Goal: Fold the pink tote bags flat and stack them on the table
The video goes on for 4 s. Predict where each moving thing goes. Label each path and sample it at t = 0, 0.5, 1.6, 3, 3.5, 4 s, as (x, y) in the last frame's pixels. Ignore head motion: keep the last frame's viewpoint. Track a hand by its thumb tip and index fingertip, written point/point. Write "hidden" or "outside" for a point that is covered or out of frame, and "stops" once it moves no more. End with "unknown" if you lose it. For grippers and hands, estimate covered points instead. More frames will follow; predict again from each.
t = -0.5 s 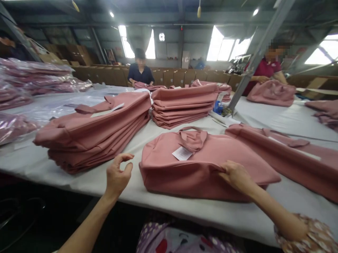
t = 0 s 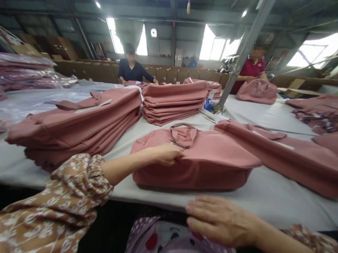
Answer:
pink tote bag with hang tag: (193, 159) (185, 156) (178, 156) (162, 138) (162, 134) (190, 156)
left hand: (176, 162)/(183, 163) (178, 182)/(192, 176) (187, 181)/(205, 177) (128, 167)/(130, 164) (140, 148)/(144, 142) (166, 173)/(168, 159)
right hand: (204, 225)/(190, 216) (191, 192)/(185, 183) (232, 178)/(222, 166) unknown

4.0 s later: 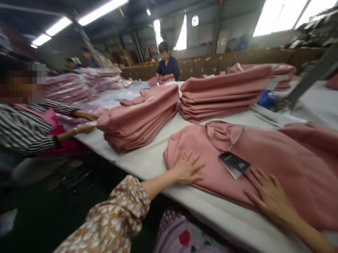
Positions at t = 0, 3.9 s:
pink tote bag with hang tag: (238, 169) (199, 154)
left hand: (204, 181)/(206, 165) (181, 177)/(182, 179)

